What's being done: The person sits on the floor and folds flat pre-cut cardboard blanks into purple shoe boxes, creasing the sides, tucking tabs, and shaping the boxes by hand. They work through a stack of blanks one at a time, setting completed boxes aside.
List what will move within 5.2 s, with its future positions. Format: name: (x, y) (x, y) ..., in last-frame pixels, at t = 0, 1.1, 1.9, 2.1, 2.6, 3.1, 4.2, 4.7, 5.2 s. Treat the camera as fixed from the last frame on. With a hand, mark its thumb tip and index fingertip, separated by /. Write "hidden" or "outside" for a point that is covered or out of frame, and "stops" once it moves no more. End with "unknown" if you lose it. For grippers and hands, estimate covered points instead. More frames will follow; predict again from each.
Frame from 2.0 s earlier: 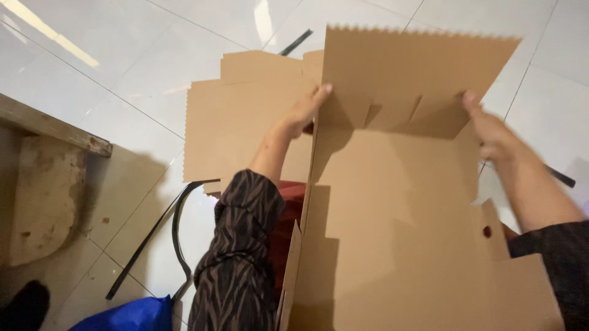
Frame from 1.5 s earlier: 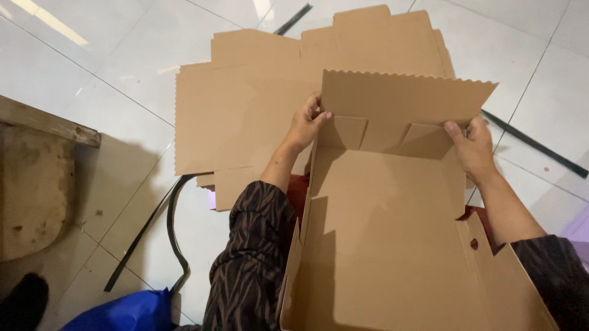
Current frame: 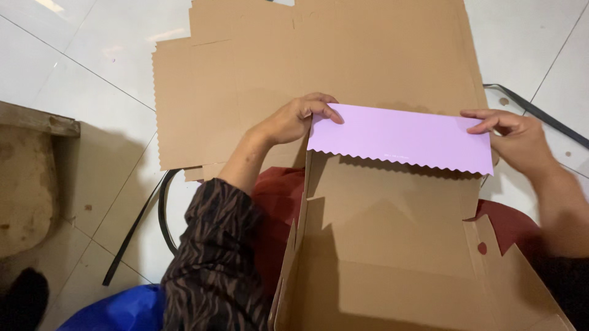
purple cardboard shoe box: (400, 230) (393, 226) (420, 102) (409, 109) (406, 77) (423, 75) (378, 51) (401, 60) (452, 59)
left hand: (324, 119)/(338, 123) (334, 122)/(334, 106) (339, 61)/(306, 10) (333, 88)/(330, 57) (330, 66)/(312, 49) (317, 60)/(302, 35) (343, 69)/(286, 55) (370, 82)/(318, 49) (386, 93)/(399, 65)
right hand: (474, 133)/(469, 131) (442, 133)/(455, 123) outside (532, 13)/outside (509, 91)/(482, 105) (560, 67)/(528, 67) (519, 92)/(517, 71) (438, 129)/(436, 112) (423, 136)/(415, 122)

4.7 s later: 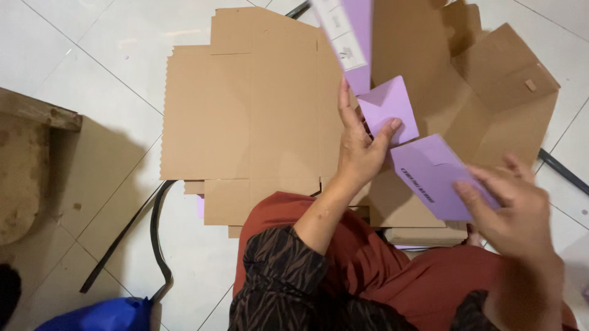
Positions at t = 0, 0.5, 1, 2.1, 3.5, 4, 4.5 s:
purple cardboard shoe box: (433, 106) (491, 113) (481, 113) (464, 141) (475, 168) (463, 165) (458, 163)
left hand: (394, 123)/(342, 81) (414, 141)/(430, 111) (432, 169)/(412, 96) (330, 98)/(345, 83) (386, 130)/(375, 113) (391, 124)/(400, 92) (409, 144)/(416, 142)
right hand: (467, 187)/(466, 167) (445, 188)/(438, 170) (420, 185)/(420, 183) outside (573, 167)/(571, 177) (525, 165)/(554, 142) (466, 167)/(472, 152)

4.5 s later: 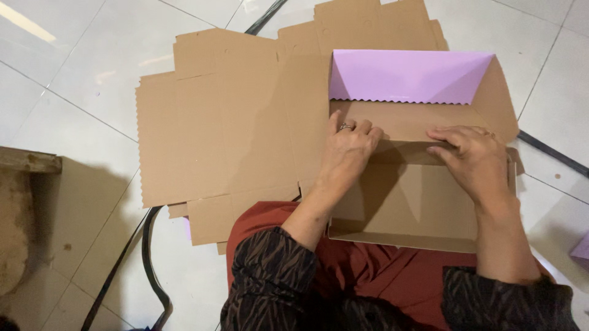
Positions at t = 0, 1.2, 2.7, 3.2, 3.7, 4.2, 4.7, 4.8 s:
purple cardboard shoe box: (419, 147) (380, 102) (347, 112) (343, 116) stops
left hand: (369, 135)/(375, 133) (357, 148)/(365, 145) (378, 172)/(379, 173) (382, 173)/(389, 167) (388, 168)/(387, 171) (387, 163)/(391, 165) stops
right hand: (428, 149)/(432, 134) (384, 162)/(385, 155) (390, 176)/(399, 175) (400, 170)/(401, 173) (414, 162)/(408, 169) (405, 166)/(402, 170) (409, 170)/(407, 176) (407, 171)/(408, 178)

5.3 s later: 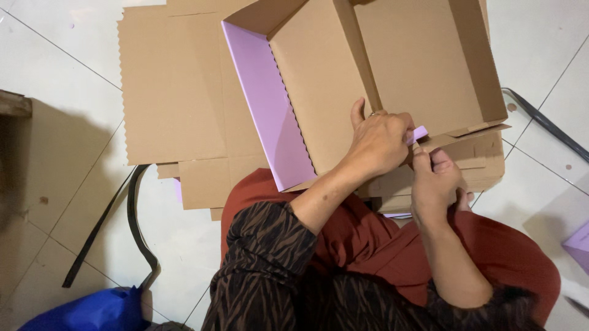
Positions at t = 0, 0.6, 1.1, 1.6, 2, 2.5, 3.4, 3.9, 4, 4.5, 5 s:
purple cardboard shoe box: (357, 75) (356, 75) (355, 77) (359, 76) (409, 68) (437, 97) (442, 104) (442, 106) (445, 108) (418, 91) (374, 77)
left hand: (405, 139)/(406, 140) (398, 138)/(403, 138) (406, 135)/(415, 131) (407, 151)/(418, 138) (401, 161)/(423, 153) (402, 171)/(407, 172) (397, 177)/(404, 179) (400, 179)/(400, 182) (400, 182)/(397, 182) (324, 112)/(334, 117) (430, 185)/(441, 145)
right hand: (420, 149)/(414, 157) (411, 152)/(406, 152) (412, 147)/(408, 151) (414, 156)/(414, 164) (412, 139)/(403, 130) (408, 173)/(404, 176) (401, 178)/(406, 184) (404, 197)/(409, 188) (409, 194)/(412, 188) (548, 109)/outside (455, 137)/(446, 144)

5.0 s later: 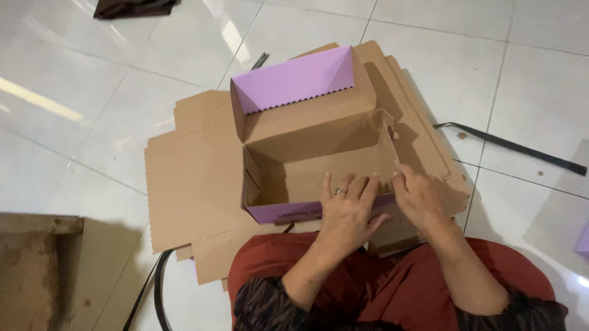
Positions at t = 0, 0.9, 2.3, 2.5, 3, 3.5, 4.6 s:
purple cardboard shoe box: (315, 143) (307, 146) (342, 140) (343, 140) (342, 137) (324, 138) (322, 145)
left hand: (382, 214)/(376, 180) (352, 202)/(347, 197) (355, 212)/(360, 193) (357, 214)/(364, 194) (359, 214)/(369, 194) (359, 202)/(360, 187) (357, 202)/(354, 194)
right hand: (395, 171)/(397, 178) (370, 173)/(364, 176) (380, 156)/(400, 152) (381, 158)/(402, 151) (378, 161)/(389, 153) (377, 174)/(373, 177) (380, 180)/(369, 190)

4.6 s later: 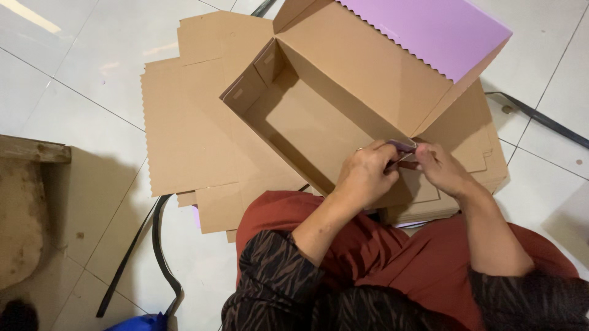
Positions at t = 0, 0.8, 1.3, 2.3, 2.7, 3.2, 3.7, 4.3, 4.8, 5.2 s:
purple cardboard shoe box: (359, 97) (364, 100) (359, 97) (361, 84) (368, 77) (359, 76) (359, 83) (345, 104) (335, 114) (331, 115)
left hand: (394, 170)/(392, 160) (371, 224)/(407, 186) (380, 179)/(389, 167) (417, 140)/(413, 133) (424, 129)/(412, 138) (421, 132)/(414, 127) (399, 141)/(399, 137) (390, 156)/(391, 152) (395, 157)/(392, 157) (393, 159)/(388, 159)
right hand: (420, 147)/(398, 156) (392, 168)/(393, 161) (400, 158)/(399, 158) (407, 146)/(406, 134) (418, 138)/(409, 133) (408, 147)/(401, 142) (405, 154)/(398, 157) (408, 167)/(404, 160) (411, 167)/(413, 168) (397, 168)/(400, 167)

